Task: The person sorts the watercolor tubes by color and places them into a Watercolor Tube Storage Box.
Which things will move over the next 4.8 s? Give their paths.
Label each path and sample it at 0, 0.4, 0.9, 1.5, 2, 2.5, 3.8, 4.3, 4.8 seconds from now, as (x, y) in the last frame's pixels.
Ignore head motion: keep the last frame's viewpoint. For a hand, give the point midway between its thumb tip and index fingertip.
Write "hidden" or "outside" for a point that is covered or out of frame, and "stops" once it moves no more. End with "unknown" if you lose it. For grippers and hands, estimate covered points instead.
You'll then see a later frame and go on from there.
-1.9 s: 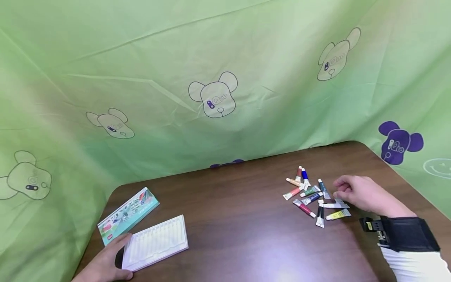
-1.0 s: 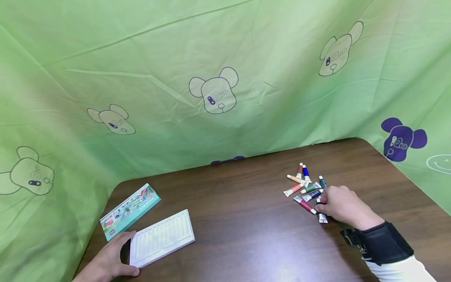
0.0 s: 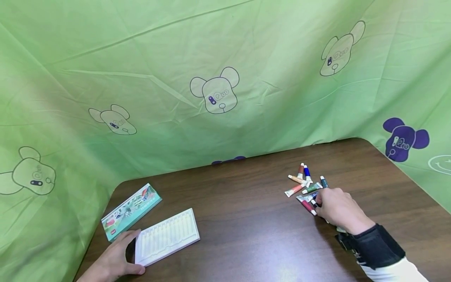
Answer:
white plastic paint tube tray: (167, 237) (168, 237) (184, 234) (209, 231) (219, 229) (235, 227) (262, 224) stops
black watercolor tube: (321, 210) (320, 209) (321, 208) (321, 207) (321, 208) (320, 207) (321, 207) (321, 206) (311, 208)
left hand: (145, 253) (145, 253) (163, 246) (188, 239) (198, 237) (214, 234) (241, 232) stops
right hand: (324, 211) (327, 208) (330, 203) (328, 206) (328, 209) (330, 209) (330, 209) (328, 211) (314, 209)

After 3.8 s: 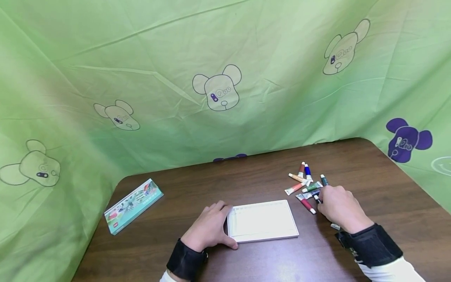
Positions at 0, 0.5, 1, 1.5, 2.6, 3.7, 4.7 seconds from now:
black watercolor tube: (321, 206) (320, 205) (310, 206) (285, 211) stops
right hand: (329, 208) (327, 210) (314, 208) (288, 210) (287, 213) (298, 208) (341, 205)

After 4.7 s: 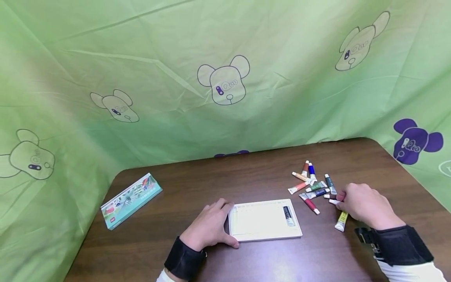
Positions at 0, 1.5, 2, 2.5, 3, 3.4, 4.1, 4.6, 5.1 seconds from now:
white watercolor tube: (341, 204) (326, 208) (325, 208) (326, 208) (325, 208) (325, 208) (319, 203) (298, 205) (287, 212)
right hand: (347, 207) (331, 205) (330, 207) (331, 208) (334, 208) (335, 208) (325, 206) (302, 205) (290, 210)

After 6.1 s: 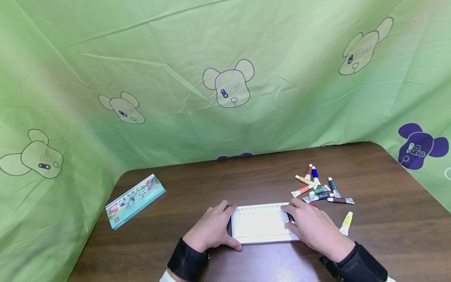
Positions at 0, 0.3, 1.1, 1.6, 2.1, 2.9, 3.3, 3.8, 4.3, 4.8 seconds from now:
yellow watercolor tube: (347, 222) (347, 222) (347, 222) (347, 222) (347, 221) (347, 218) (344, 215) (343, 213) (330, 209) (298, 211)
right hand: (289, 219) (289, 220) (289, 221) (289, 219) (317, 213) (353, 216) (351, 213) (353, 214) (338, 214) (304, 215)

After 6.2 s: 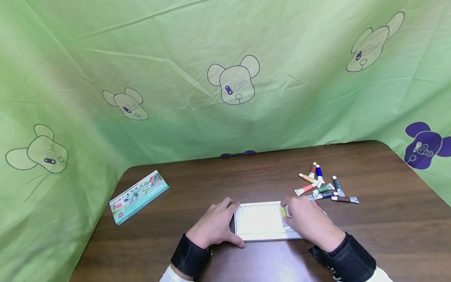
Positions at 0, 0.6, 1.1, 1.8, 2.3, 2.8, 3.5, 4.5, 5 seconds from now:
right hand: (288, 215) (291, 221) (294, 217) (347, 193) (351, 201) (349, 203) stops

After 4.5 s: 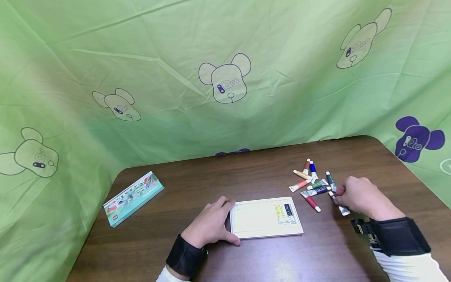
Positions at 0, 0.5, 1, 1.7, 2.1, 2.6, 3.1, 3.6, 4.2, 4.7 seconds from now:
dark brown watercolor tube: (338, 203) (334, 202) (331, 202) (288, 205) (275, 210) stops
right hand: (344, 202) (342, 201) (340, 203) (293, 204) (280, 209) (278, 208) (280, 215) (281, 216) (301, 181) (310, 165)

